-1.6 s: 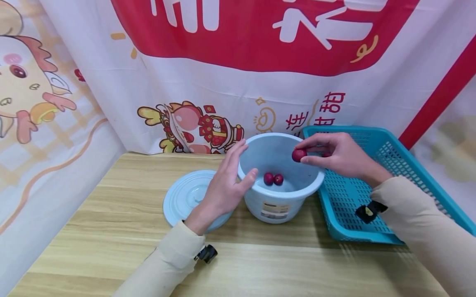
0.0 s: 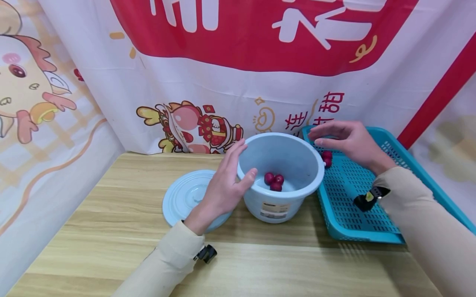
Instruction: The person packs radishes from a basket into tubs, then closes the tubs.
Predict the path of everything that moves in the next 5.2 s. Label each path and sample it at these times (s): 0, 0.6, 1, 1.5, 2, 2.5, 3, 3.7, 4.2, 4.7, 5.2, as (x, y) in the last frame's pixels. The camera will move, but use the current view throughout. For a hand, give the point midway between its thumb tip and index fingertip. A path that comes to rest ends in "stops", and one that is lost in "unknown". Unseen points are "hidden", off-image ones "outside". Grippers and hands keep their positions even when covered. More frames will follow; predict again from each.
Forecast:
red radish: (327, 163) (327, 163) (327, 163) (327, 163) (327, 163) (327, 163) (328, 165) (330, 164) (329, 156) (330, 142) (333, 133)
right hand: (309, 136) (331, 127) (334, 132) (328, 145) (326, 157) (325, 159) (323, 163) (323, 163) (325, 155) (326, 140) (329, 130)

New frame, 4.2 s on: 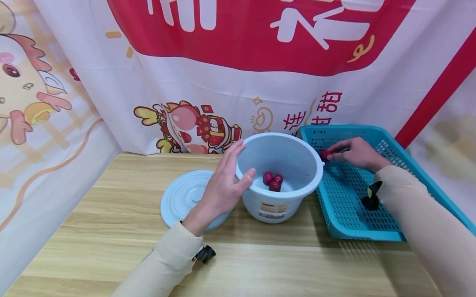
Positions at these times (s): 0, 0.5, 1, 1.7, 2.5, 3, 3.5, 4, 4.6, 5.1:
red radish: (327, 156) (328, 142) (331, 132) (326, 129) (308, 141) (303, 145) (302, 148) (300, 150) (299, 151) (288, 189)
right hand: (323, 155) (325, 140) (328, 129) (324, 127) (306, 138) (302, 142) (300, 147) (298, 149) stops

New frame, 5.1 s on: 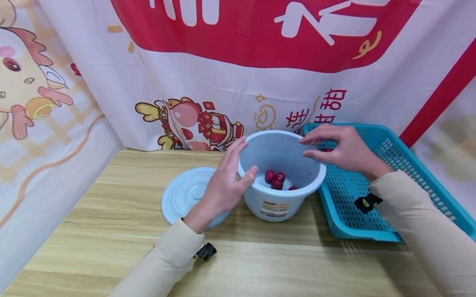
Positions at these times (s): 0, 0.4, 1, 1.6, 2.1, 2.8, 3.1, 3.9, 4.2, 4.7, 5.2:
red radish: (327, 150) (327, 150) (327, 150) (327, 150) (327, 150) (329, 156) (330, 157) (330, 156) (330, 149) (331, 136) (333, 128)
right hand: (299, 148) (302, 144) (321, 129) (331, 131) (328, 142) (326, 151) (325, 156) (326, 155) (327, 145) (326, 134) (326, 125)

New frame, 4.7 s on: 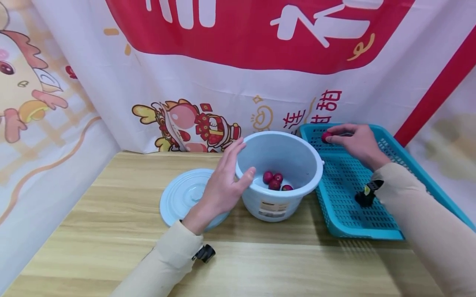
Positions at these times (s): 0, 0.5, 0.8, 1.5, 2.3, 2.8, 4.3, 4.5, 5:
red radish: (326, 137) (326, 129) (323, 128) (305, 135) (286, 144) (286, 147) hidden hidden hidden
right hand: (323, 134) (322, 125) (320, 124) (303, 131) (281, 144) (281, 147) (286, 138) (294, 130) (308, 122)

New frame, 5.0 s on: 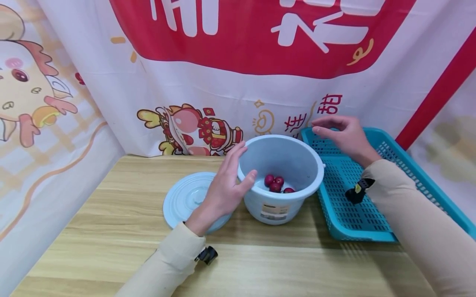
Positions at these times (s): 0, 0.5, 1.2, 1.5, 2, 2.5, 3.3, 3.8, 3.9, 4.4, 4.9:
red radish: hidden hidden hidden hidden hidden hidden hidden (322, 157) (323, 155) (327, 138) (327, 128)
right hand: (308, 125) (317, 124) (318, 135) (317, 144) (317, 155) (317, 160) (318, 161) (317, 156) (318, 154) (322, 134) (322, 124)

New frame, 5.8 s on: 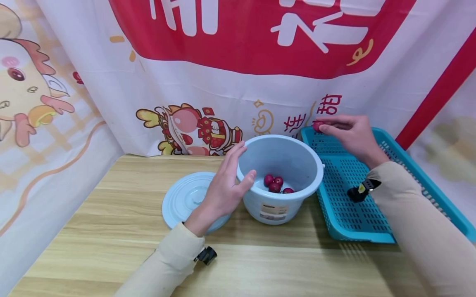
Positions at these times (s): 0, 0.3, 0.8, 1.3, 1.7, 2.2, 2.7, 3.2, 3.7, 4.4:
red radish: (318, 126) (306, 131) (283, 150) (282, 147) (290, 181) stops
left hand: (247, 158) (248, 158) (248, 158) (248, 155) (248, 154) (213, 143) (170, 157) (158, 180) (155, 180) (153, 187)
right hand: (314, 122) (302, 127) (279, 149) (278, 147) (276, 146) (250, 132) (191, 150) (198, 179) (206, 183) (211, 181)

